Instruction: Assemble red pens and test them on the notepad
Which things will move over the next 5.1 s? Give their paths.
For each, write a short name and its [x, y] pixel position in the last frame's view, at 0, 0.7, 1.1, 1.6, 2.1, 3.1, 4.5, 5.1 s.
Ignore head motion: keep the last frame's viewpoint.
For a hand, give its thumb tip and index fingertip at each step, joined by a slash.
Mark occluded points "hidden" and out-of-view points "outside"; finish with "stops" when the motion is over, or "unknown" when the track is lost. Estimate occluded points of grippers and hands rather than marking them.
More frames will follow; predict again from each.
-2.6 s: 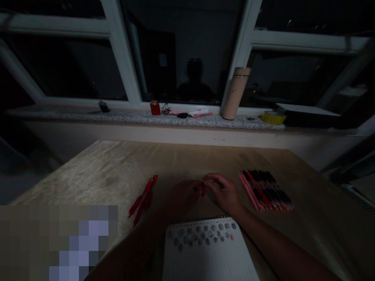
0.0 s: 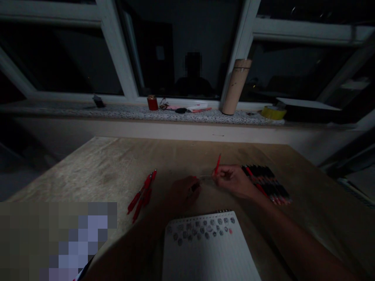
red pen barrel: [195, 187] [191, 178] [190, 177] [192, 178] [192, 178] [199, 187] stops
red ink refill: [217, 165] [193, 165] [192, 164] [193, 165] [193, 166] [206, 176] stops
small metal spring: [204, 178] [204, 178] [204, 178] [204, 178] [201, 178] [210, 166] [208, 170] [207, 170]
left hand: [199, 189]/[200, 188] [195, 182]/[196, 176] [194, 181]/[194, 172] [195, 182]/[195, 173] [195, 183]/[195, 173] [201, 190]/[204, 185] stops
right hand: [215, 179]/[214, 182] [208, 175]/[204, 178] [205, 183]/[203, 183] [205, 184]/[205, 185] [205, 184]/[206, 186] [213, 165]/[213, 164] [213, 167]/[213, 165] [212, 168]/[212, 167]

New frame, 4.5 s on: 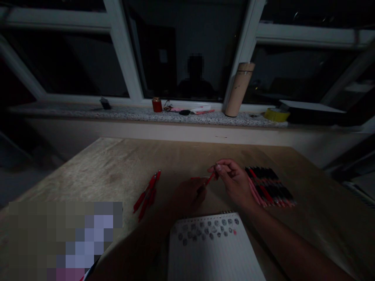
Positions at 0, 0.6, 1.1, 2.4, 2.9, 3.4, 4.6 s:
red pen barrel: [203, 187] [202, 187] [203, 187] [203, 187] [203, 186] [203, 186] [196, 181]
red ink refill: [209, 178] [209, 179] [209, 178] [209, 178] [210, 179] [210, 179] [201, 169]
left hand: [205, 192]/[209, 187] [205, 192]/[208, 186] [205, 192]/[208, 186] [205, 192]/[208, 185] [205, 191]/[208, 185] [205, 191]/[208, 183] [199, 185]/[201, 178]
right hand: [218, 167]/[217, 166] [217, 168]/[216, 168] [217, 168]/[217, 168] [219, 167]/[218, 168] [221, 166]/[219, 168] [220, 168]/[217, 170] [211, 181]/[207, 177]

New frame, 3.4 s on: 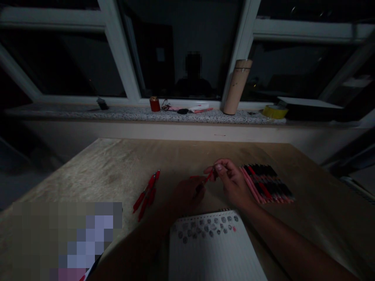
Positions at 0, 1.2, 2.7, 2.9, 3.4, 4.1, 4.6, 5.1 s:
red pen barrel: [202, 185] [195, 180] [201, 186] stops
red ink refill: [209, 177] [200, 168] [208, 176] [207, 176] [206, 177] [205, 177] [204, 178] hidden
clear pen tip cone: hidden [206, 177] [213, 164] [213, 165] [211, 167] [210, 168] [208, 170] [208, 171]
left hand: [204, 190]/[207, 182] [198, 184]/[200, 177] [203, 189]/[206, 184] [203, 189]/[206, 184] [203, 189]/[206, 184] stops
right hand: [218, 166]/[216, 168] [210, 180]/[206, 176] [218, 163]/[220, 160] [219, 163]/[220, 160] [212, 169]/[213, 162] [213, 170]/[213, 166] [209, 174]/[210, 170] [208, 174]/[209, 171]

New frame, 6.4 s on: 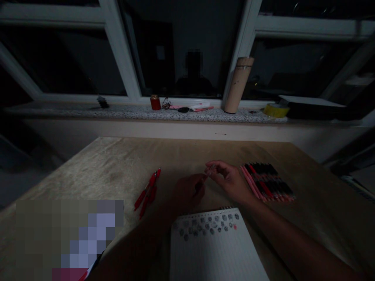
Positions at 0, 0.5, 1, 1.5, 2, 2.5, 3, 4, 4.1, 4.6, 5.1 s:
right hand: [208, 172]/[206, 168] [207, 174]/[209, 174] [207, 174]/[207, 174] [205, 176]/[208, 181] [207, 172]/[213, 187] [209, 175]/[214, 188] [209, 174]/[213, 187] [210, 173]/[214, 185] [209, 176]/[214, 185] [209, 175]/[212, 184] [209, 175]/[214, 188]

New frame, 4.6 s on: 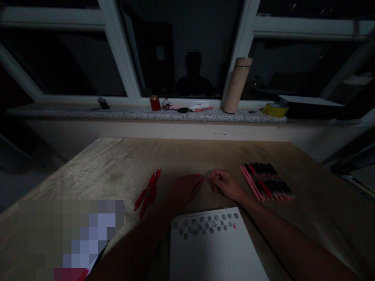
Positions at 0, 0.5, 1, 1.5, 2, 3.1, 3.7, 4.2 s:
right hand: [209, 175]/[212, 184] [209, 175]/[213, 188] stops

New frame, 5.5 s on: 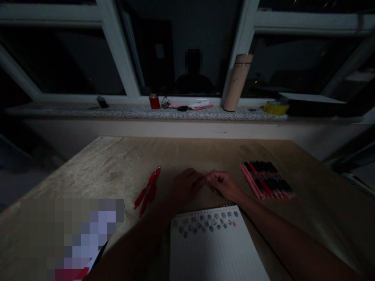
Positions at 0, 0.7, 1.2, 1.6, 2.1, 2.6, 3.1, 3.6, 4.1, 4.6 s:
red pen barrel: [199, 180] [198, 176] [197, 175] [198, 175] [198, 176] [197, 175] [195, 171] [192, 170] [194, 172] [196, 174]
left hand: [203, 181]/[204, 180] [198, 176]/[198, 175] [199, 176]/[198, 174] [200, 176]/[199, 175] [199, 176]/[199, 175] [199, 176]/[199, 174] [196, 172]/[195, 173] [193, 171]/[193, 170] [191, 169]/[191, 173] [190, 169]/[190, 173]
right hand: [207, 178]/[213, 188] [202, 185]/[205, 187] [203, 185]/[204, 187] [203, 183]/[204, 187] [204, 183]/[204, 187] [203, 183]/[205, 188] [204, 181]/[205, 186] [204, 181]/[203, 183] [202, 183]/[202, 185] [205, 180]/[206, 182]

